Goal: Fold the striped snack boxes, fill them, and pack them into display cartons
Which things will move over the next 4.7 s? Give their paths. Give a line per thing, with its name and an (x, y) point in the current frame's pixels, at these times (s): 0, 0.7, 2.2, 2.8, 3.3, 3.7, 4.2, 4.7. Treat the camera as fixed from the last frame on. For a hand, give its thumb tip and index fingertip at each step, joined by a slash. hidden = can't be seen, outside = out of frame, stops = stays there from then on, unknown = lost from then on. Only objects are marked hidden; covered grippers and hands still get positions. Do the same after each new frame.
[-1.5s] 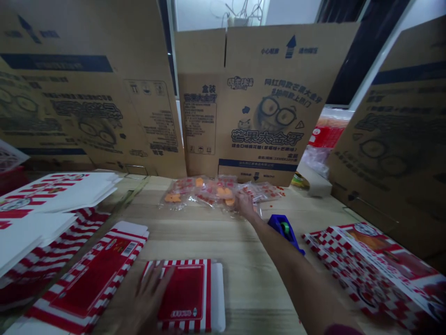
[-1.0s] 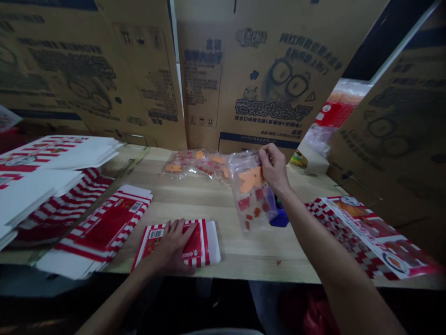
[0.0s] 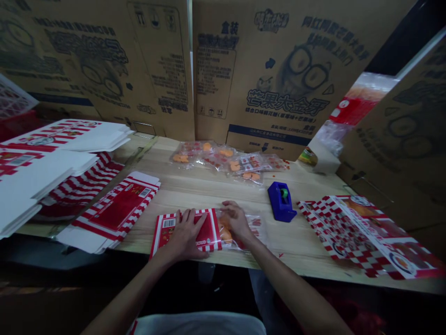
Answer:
red and white striped snack box: (187, 233) (191, 234) (215, 292) (214, 293) (215, 295) (221, 271) (225, 260) (228, 255)
left hand: (204, 255)/(205, 214) (210, 256)/(209, 215) (204, 247)/(205, 237) (205, 245)/(203, 251) (209, 251)/(212, 250) (212, 242)/(209, 246) (216, 240)/(213, 240) (219, 233)/(219, 230)
right hand: (223, 211)/(219, 210) (222, 225)/(222, 214) (231, 248)/(226, 245) (231, 247)/(232, 251) (232, 255)/(227, 255) (296, 207)/(293, 210) (290, 206)/(287, 208) (294, 217)/(287, 218)

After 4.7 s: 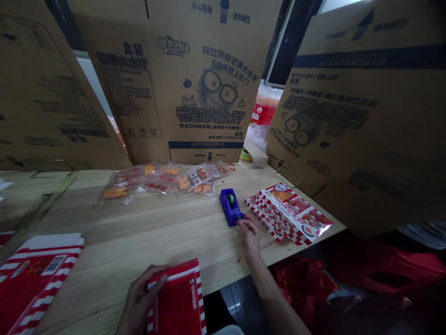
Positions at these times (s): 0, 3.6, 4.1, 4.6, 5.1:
red and white striped snack box: (176, 302) (269, 200) stops
red and white striped snack box: (31, 284) (80, 246) (143, 252) (159, 251) (151, 302)
left hand: (168, 276)/(170, 269) (79, 278)/(45, 240) (137, 264)/(129, 237) (137, 264)/(133, 283) (138, 262)/(138, 240)
right hand: (240, 221)/(237, 222) (216, 213)/(219, 200) (164, 250)/(162, 241) (177, 233)/(177, 229) (178, 262)/(181, 239)

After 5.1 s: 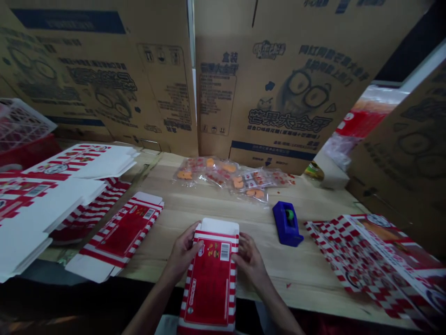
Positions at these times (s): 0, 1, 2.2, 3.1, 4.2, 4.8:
red and white striped snack box: (211, 277) (211, 291) (212, 288) (216, 280) (207, 249) (202, 261)
left hand: (205, 239)/(202, 220) (202, 241)/(202, 245) (206, 246)/(204, 245) (210, 235)/(207, 233) (190, 217)/(187, 217) (199, 292)/(216, 242)
right hand: (234, 255)/(236, 234) (229, 243)/(227, 245) (301, 233)/(300, 234) (296, 246)/(293, 250) (237, 201)/(237, 199) (247, 191)/(242, 190)

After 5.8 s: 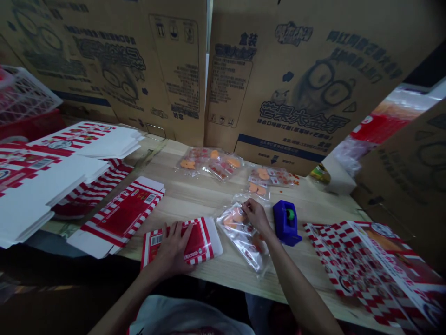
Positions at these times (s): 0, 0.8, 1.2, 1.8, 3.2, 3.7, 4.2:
red and white striped snack box: (181, 243) (190, 241) (197, 241) (213, 269) (213, 286) stops
left hand: (191, 262)/(191, 225) (202, 265)/(204, 224) (210, 264)/(211, 224) (207, 241)/(203, 219) (208, 243)/(210, 244) (211, 243)/(209, 248) (215, 247)/(211, 251)
right hand: (243, 207)/(243, 210) (256, 224)/(257, 218) (233, 234)/(230, 226) (237, 242)/(240, 231) (228, 247)/(229, 247) (230, 246)/(232, 252) (231, 250)/(231, 252)

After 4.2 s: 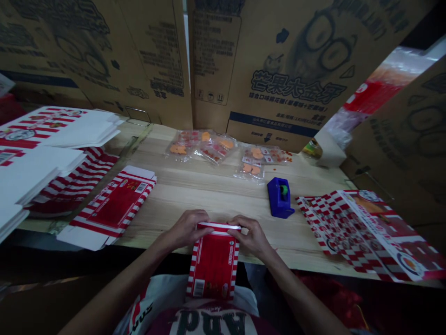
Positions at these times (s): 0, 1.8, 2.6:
red and white striped snack box: (213, 262) (219, 264) (221, 268)
left hand: (212, 227)/(208, 231) (220, 225)/(215, 225) (229, 231)/(225, 231)
right hand: (228, 229)/(228, 230) (290, 220)/(284, 224) (231, 238)/(232, 228)

